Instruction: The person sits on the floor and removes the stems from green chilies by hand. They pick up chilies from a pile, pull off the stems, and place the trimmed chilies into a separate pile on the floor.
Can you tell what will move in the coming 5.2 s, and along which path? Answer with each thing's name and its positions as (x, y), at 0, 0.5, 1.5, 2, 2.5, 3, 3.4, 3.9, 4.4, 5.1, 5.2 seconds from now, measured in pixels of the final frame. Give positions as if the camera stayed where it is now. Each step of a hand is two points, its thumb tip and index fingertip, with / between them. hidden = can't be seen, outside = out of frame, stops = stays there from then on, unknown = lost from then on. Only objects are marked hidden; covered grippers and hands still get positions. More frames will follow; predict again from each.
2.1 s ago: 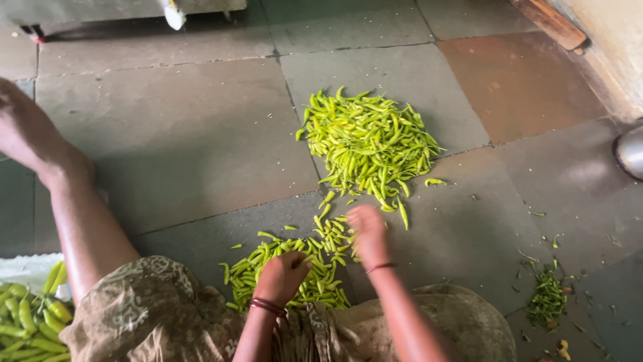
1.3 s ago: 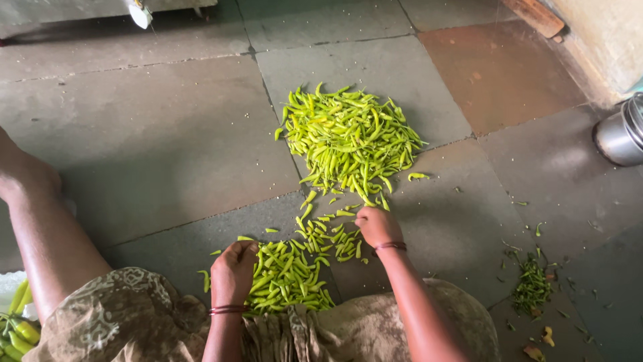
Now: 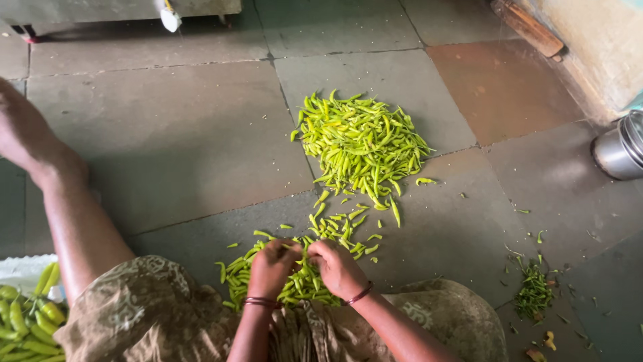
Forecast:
small pile of trimmed green chilies: (293, 277) (293, 277) (293, 277) (293, 277) (293, 277) (293, 277) (294, 268) (294, 272) (290, 270) (261, 292) (261, 292)
handful of small green chilies: (342, 227) (342, 227) (342, 227) (329, 224) (329, 223) (314, 228) hidden hidden hidden hidden hidden
long green chili: (396, 211) (396, 211) (396, 211) (396, 211) (396, 211) (396, 211) (396, 211) (396, 211) (396, 211) (371, 193) (371, 202)
left hand: (297, 249)/(295, 244) (286, 243)/(282, 234) (282, 236)/(281, 233) (281, 241)/(279, 237) (283, 240)/(281, 236) (275, 237)/(274, 233) (268, 236)/(257, 228) (273, 236)/(269, 237) (273, 236)/(268, 228) stops
right hand: (316, 259)/(313, 256) (521, 215)/(520, 210) (440, 229)/(445, 220) (347, 210)/(352, 195) (330, 197)/(333, 184) (332, 217)/(335, 204) (281, 247)/(279, 220) (351, 229)/(353, 222) (277, 239)/(277, 220) (373, 201)/(379, 194) (376, 211)/(379, 203)

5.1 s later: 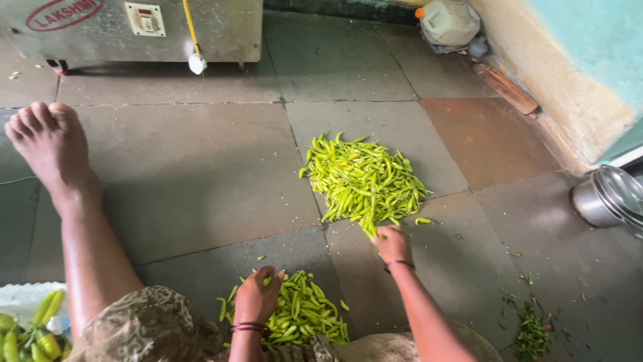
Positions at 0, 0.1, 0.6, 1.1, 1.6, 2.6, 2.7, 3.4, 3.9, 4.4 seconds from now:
long green chili: (372, 229) (372, 238) (327, 270) hidden hidden hidden hidden hidden hidden hidden
left hand: (280, 272)/(272, 268) (279, 269)/(275, 264) (319, 287)/(319, 289) (301, 285)/(302, 289) (325, 290)/(323, 275) (52, 150)/(45, 141) (82, 158)/(77, 154) (250, 277)/(251, 281) (314, 296)/(315, 293) (319, 311)/(318, 306)
right hand: (373, 237)/(378, 231) (375, 247)/(379, 240) (352, 270)/(356, 250) (317, 294)/(317, 287) (336, 272)/(338, 266) unknown

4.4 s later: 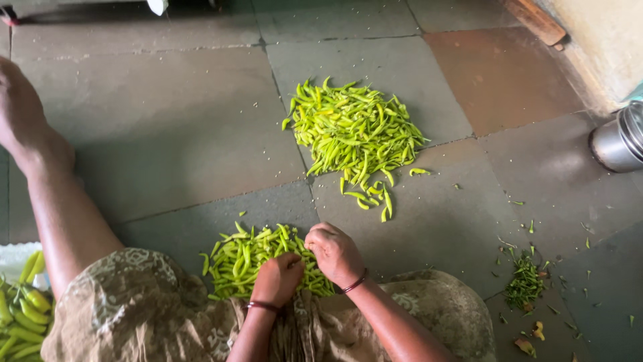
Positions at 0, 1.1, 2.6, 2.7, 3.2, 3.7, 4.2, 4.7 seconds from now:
few short green chilies: hidden hidden hidden hidden (367, 186) (340, 228) (334, 232) (334, 232)
left hand: (300, 263)/(300, 258) (316, 226)/(316, 213) (311, 233)/(309, 221) (312, 237)/(310, 228) (296, 238)/(304, 232) (297, 227)/(298, 223) (298, 222)/(299, 218) (320, 241)/(319, 228)
right hand: (316, 241)/(312, 241) (341, 210)/(338, 207) (319, 222)/(322, 224) (314, 224)/(319, 225) (451, 210)/(458, 202) (368, 204)/(362, 194) (333, 206)/(334, 196) (321, 228)/(321, 229)

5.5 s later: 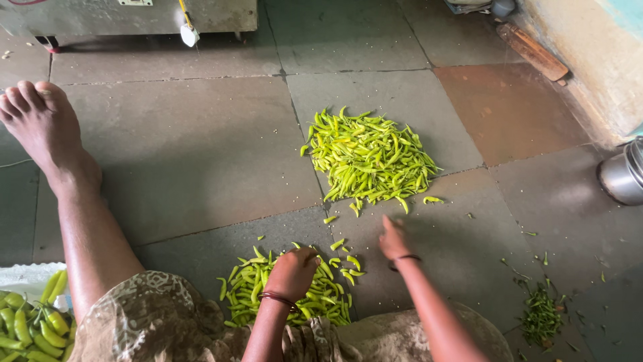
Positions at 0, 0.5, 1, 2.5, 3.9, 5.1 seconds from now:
small pile of trimmed green chilies: (286, 290) (286, 290) (286, 290) (286, 290) (282, 287) outside
few short green chilies: (348, 263) (330, 264) (339, 261) (339, 261) hidden hidden
left hand: (318, 259)/(315, 255) (316, 255)/(315, 252) (318, 249)/(318, 245) (303, 245)/(303, 247) (286, 238)/(284, 237) (252, 279)/(253, 278)
right hand: (379, 235)/(385, 213) (315, 237)/(315, 236) (373, 227)/(365, 217) (422, 230)/(425, 221) (327, 245)/(329, 228) (332, 267)/(335, 250)

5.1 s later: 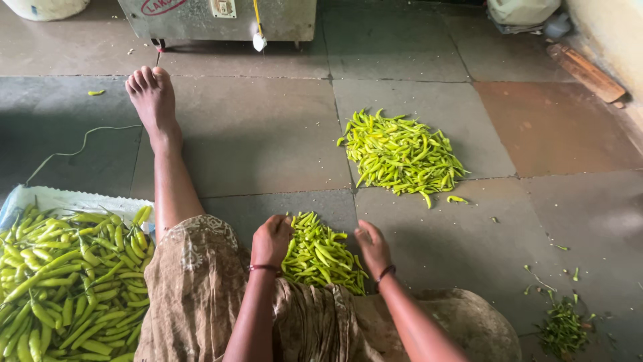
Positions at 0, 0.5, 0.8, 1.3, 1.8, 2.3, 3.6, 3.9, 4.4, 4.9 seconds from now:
small pile of trimmed green chilies: (316, 256) (308, 209) stops
small bunch of green chilies: hidden hidden hidden (386, 205) (378, 208) (346, 221) (338, 213) (337, 220) (341, 218) (345, 222)
left hand: (290, 220)/(289, 223) (307, 217)/(307, 217) (311, 208)/(310, 208) (320, 212)/(319, 211) (322, 214)/(321, 214) (342, 226)/(344, 229) (332, 218)/(340, 228) (334, 228)/(339, 228) (333, 222)/(335, 221) (341, 227)/(341, 227)
right hand: (354, 231)/(358, 220) (360, 211)/(366, 201) (395, 188)/(392, 172) (423, 216)/(424, 208) (381, 210)/(380, 202) (350, 218)/(350, 216) (350, 223)/(345, 217) (353, 222)/(349, 216) (353, 221)/(350, 218) (353, 212)/(351, 211)

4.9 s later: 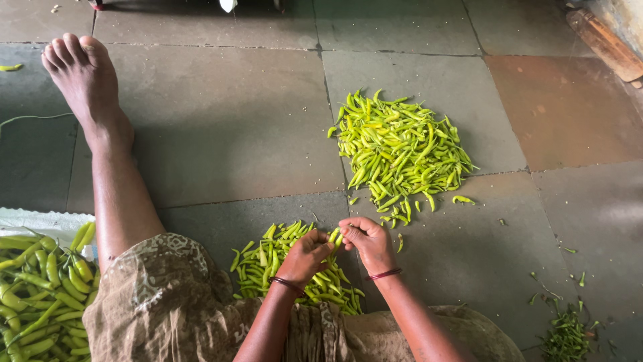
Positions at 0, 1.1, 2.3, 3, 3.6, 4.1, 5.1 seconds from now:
small bunch of green chilies: (336, 237) (315, 231) hidden hidden hidden hidden hidden
loose cluster of green chilies: hidden hidden hidden (386, 208) (372, 194) (409, 230) (402, 231)
left hand: (331, 244)/(331, 243) (308, 230)/(308, 224) (275, 223)/(276, 218) (276, 223)/(277, 219) (287, 227)/(286, 222) stops
right hand: (345, 227)/(342, 224) (331, 244)/(332, 240) (436, 219)/(438, 216) (395, 229)/(399, 230) (381, 209)/(378, 196) (433, 230)/(432, 222) (462, 211)/(465, 207)

